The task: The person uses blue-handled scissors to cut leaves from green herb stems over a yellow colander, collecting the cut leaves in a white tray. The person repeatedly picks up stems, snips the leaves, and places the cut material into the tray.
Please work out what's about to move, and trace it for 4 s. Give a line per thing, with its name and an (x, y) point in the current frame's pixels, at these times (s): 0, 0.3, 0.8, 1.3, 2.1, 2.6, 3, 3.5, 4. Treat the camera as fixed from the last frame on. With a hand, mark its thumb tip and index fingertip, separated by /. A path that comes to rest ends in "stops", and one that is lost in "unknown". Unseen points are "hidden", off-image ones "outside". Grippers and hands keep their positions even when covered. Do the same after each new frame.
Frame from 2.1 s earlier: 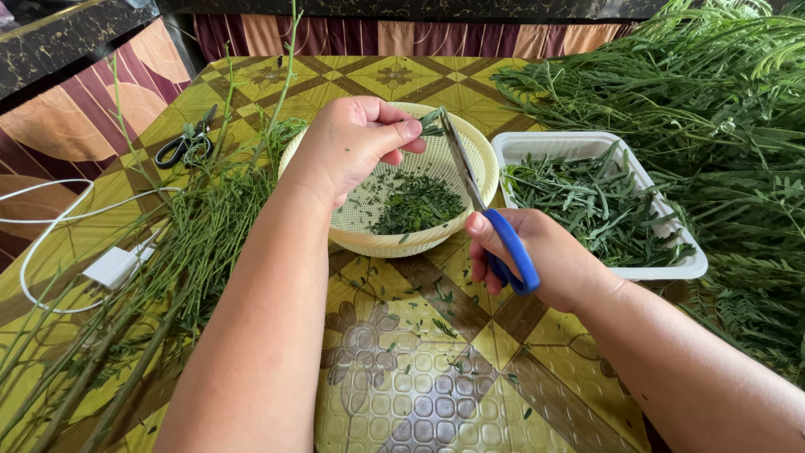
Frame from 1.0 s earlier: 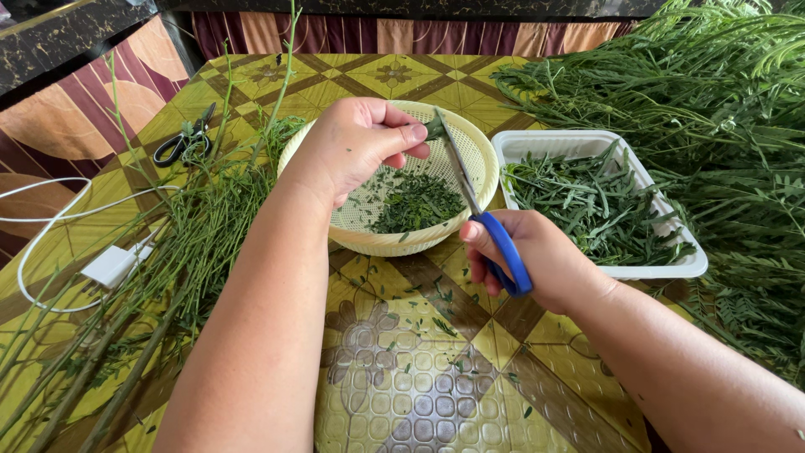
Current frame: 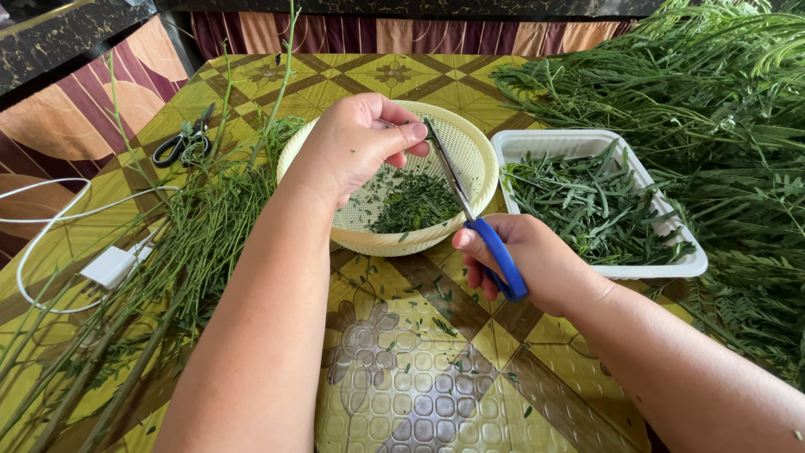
right hand: (457, 235)/(469, 264) (469, 218)/(474, 260) (460, 227)/(473, 267) (464, 226)/(480, 261) stops

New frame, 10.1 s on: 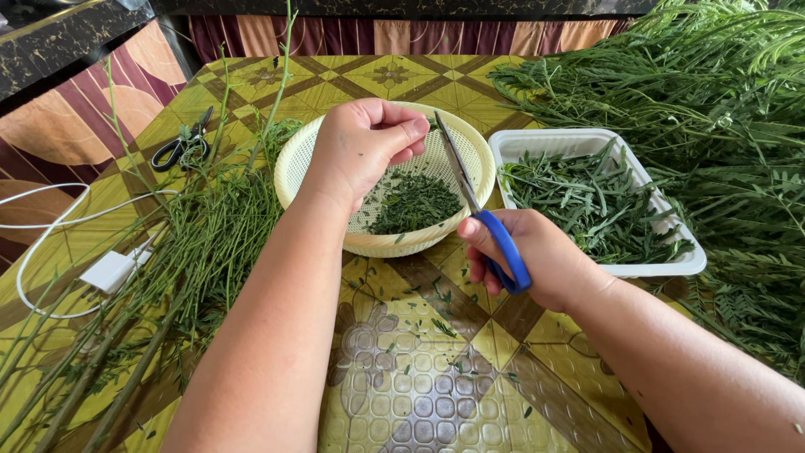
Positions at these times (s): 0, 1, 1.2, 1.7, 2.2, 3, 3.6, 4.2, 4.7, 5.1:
blue-handled scissors: (475, 209) (479, 206) (476, 210) (472, 211) (472, 213) (473, 212) (471, 213) (474, 212) (470, 218) (503, 185)
left hand: (422, 125)/(422, 121) (422, 126)/(422, 123) (423, 125)/(423, 120) (425, 126)/(425, 124) (427, 128)/(427, 125) (425, 134)/(422, 122) (423, 140)/(410, 123) (421, 131)/(404, 121) (428, 136)/(408, 131) (424, 139)/(415, 149)
right hand: (463, 222)/(472, 259) (468, 213)/(475, 253) (467, 216)/(471, 259) (462, 220)/(471, 260) (462, 224)/(471, 264) (461, 223)/(471, 260) (459, 229)/(472, 266) (465, 223)/(476, 267) (458, 236)/(477, 272) (486, 205)/(509, 243)

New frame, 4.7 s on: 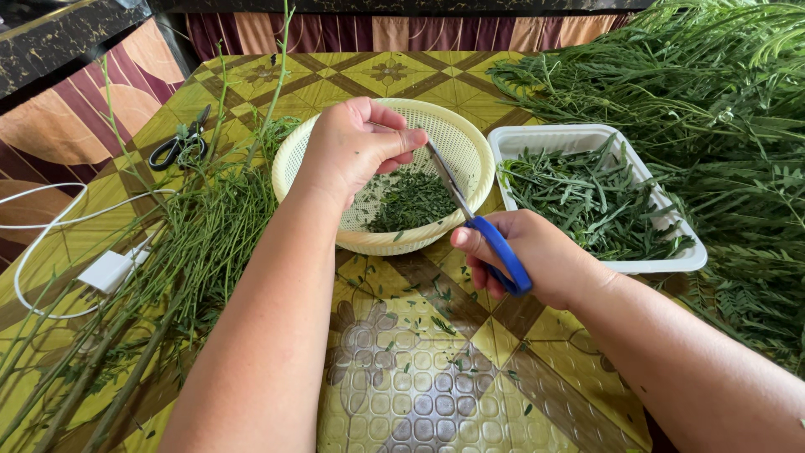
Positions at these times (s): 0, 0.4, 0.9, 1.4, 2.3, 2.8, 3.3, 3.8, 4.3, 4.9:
blue-handled scissors: (468, 214) (501, 181) (675, 87) (671, 83) (672, 86) (666, 87) (666, 86) (691, 78) (663, 93) (651, 97)
bunch of green herb sprigs: hidden hidden hidden hidden hidden hidden hidden (577, 127) (582, 97) (561, 61)
left hand: (425, 132)/(405, 127) (421, 135)/(412, 145) (570, 166)/(538, 171) (546, 173)/(543, 165) (565, 189)/(555, 173) (603, 213)/(575, 177) (571, 176)/(570, 175) (566, 133)/(555, 123) (596, 106)/(546, 99) (556, 54)/(566, 75)
right hand: (456, 233)/(475, 269) (484, 201)/(507, 240) (639, 100)/(641, 136) (637, 95)/(636, 135) (635, 94)/(634, 135) (631, 97)/(628, 135) (629, 97)/(628, 135) (652, 87)/(649, 126) (613, 137)/(631, 126) (599, 139)/(614, 131)

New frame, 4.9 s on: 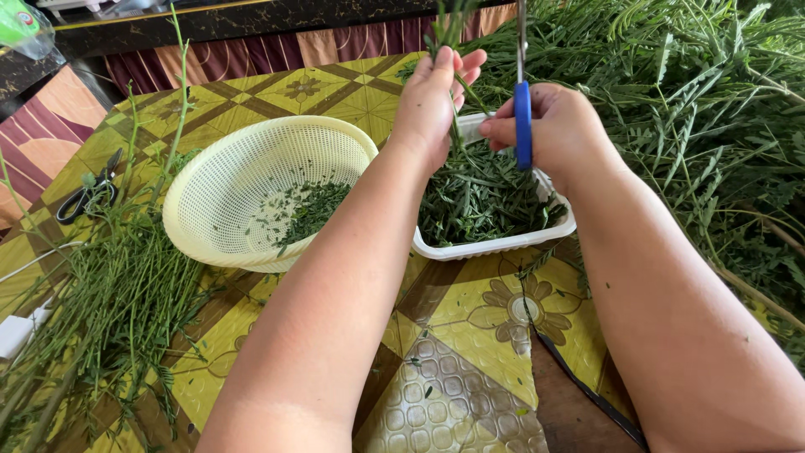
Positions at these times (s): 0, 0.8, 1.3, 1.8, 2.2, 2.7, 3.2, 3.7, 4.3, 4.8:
blue-handled scissors: (521, 83) (497, 115) (484, 93) (391, 156) (400, 66) (399, 55) (386, 84) (369, 83) (402, 173) (381, 184)
bunch of green herb sprigs: (448, 58) (421, 40) (361, 82) (287, 117) (320, 119) (323, 119) (294, 109) (325, 131) (302, 127) (302, 138)
left hand: (442, 52)/(456, 71) (409, 33)/(434, 57) (356, 91)/(354, 117) (282, 125)/(289, 153) (310, 127)/(325, 155) (318, 126)/(330, 158) (290, 120)/(312, 146) (321, 125)/(344, 148) (300, 133)/(304, 164) (295, 146)/(295, 176)
right hand: (484, 127)/(498, 118) (479, 162)/(496, 156) (461, 109)/(468, 139) (378, 167)/(390, 200) (364, 107)/(378, 99) (358, 97)/(374, 88) (361, 139)/(373, 124) (334, 127)/(353, 116) (394, 179)/(402, 218) (369, 200)/(396, 232)

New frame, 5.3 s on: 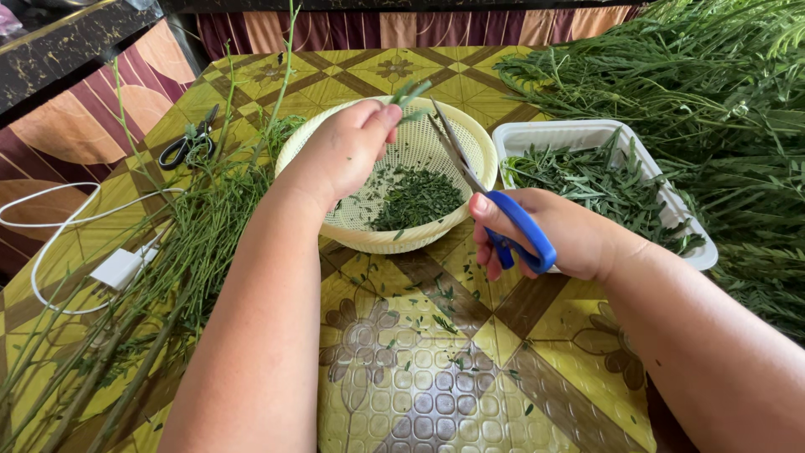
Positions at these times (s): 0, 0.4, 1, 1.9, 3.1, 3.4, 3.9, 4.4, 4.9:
bunch of green herb sprigs: (401, 106) (414, 119) (406, 110) (409, 117) (410, 120) (412, 122) (411, 120) (405, 122) (402, 111)
left hand: (394, 107)/(387, 144) (407, 119)/(393, 154) (397, 110)/(386, 147) (401, 117)/(390, 152) (406, 118)/(390, 156) (407, 121)/(393, 157) (406, 121)/(394, 157) (393, 120)/(396, 142) (388, 110)/(390, 114)
right hand: (475, 199)/(483, 242) (470, 206)/(484, 236) (472, 204)/(484, 249) (465, 208)/(482, 249) (467, 203)/(481, 244) (458, 212)/(478, 254) (461, 213)/(481, 256) (468, 206)/(481, 236) (469, 209)/(481, 250)

